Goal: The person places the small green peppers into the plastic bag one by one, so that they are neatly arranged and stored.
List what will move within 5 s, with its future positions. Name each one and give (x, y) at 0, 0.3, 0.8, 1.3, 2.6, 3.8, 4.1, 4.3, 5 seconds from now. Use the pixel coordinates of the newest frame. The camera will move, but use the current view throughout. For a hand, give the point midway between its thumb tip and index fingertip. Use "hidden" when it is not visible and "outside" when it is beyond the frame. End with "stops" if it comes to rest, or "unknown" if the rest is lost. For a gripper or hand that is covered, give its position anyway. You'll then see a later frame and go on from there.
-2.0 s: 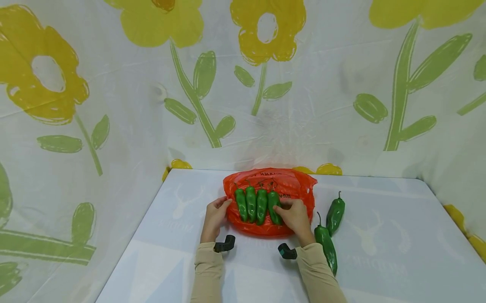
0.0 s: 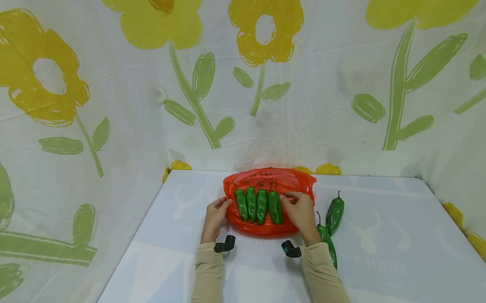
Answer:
right hand: (281, 196) (285, 192) (289, 189) (296, 186) (318, 183) (341, 193) (344, 197) (345, 198) (345, 206)

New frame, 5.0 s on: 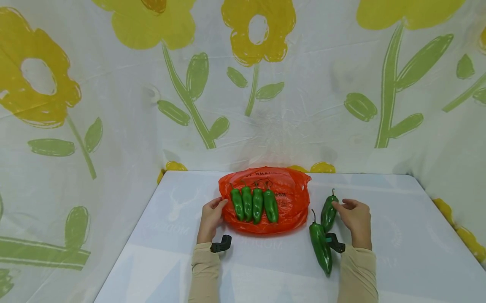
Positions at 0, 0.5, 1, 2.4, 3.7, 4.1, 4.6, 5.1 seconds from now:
medium green pepper: (329, 213) (329, 213) (328, 212) (327, 210) (318, 203) (315, 200) (310, 198) (306, 196)
right hand: (339, 203) (337, 206) (333, 207) (333, 204) (322, 197) (318, 195) (313, 192) (309, 189)

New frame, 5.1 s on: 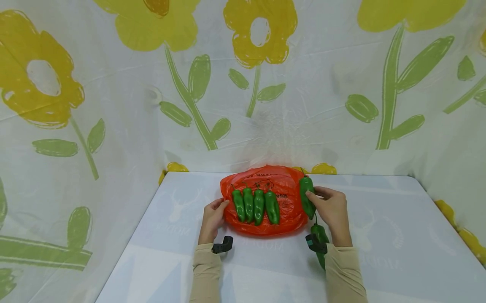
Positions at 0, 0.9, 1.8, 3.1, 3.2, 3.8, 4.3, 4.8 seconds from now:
medium green pepper: (308, 197) (295, 198) (288, 203) (285, 208) stops
right hand: (310, 190) (297, 192) (290, 196) (287, 203) (286, 203) stops

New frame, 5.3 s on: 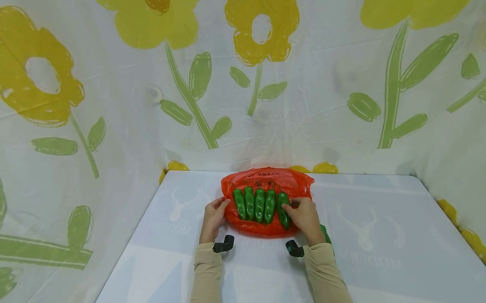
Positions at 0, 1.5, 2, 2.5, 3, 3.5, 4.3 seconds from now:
long green pepper: (327, 239) (327, 239) (327, 239) (327, 239) (327, 239) (327, 239) (318, 251)
right hand: (285, 205) (299, 192) (312, 196) (327, 204) (325, 215) (322, 223) (319, 233)

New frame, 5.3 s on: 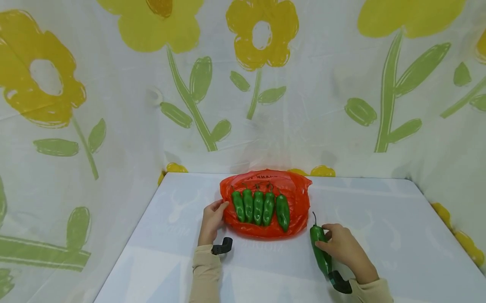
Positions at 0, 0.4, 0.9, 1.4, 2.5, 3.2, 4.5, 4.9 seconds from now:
long green pepper: (321, 250) (321, 247) (320, 241) (317, 235) (309, 216) (302, 208) (296, 210) (296, 211)
right hand: (318, 237) (318, 234) (317, 229) (316, 224) (309, 208) (303, 200) (298, 202) (297, 204)

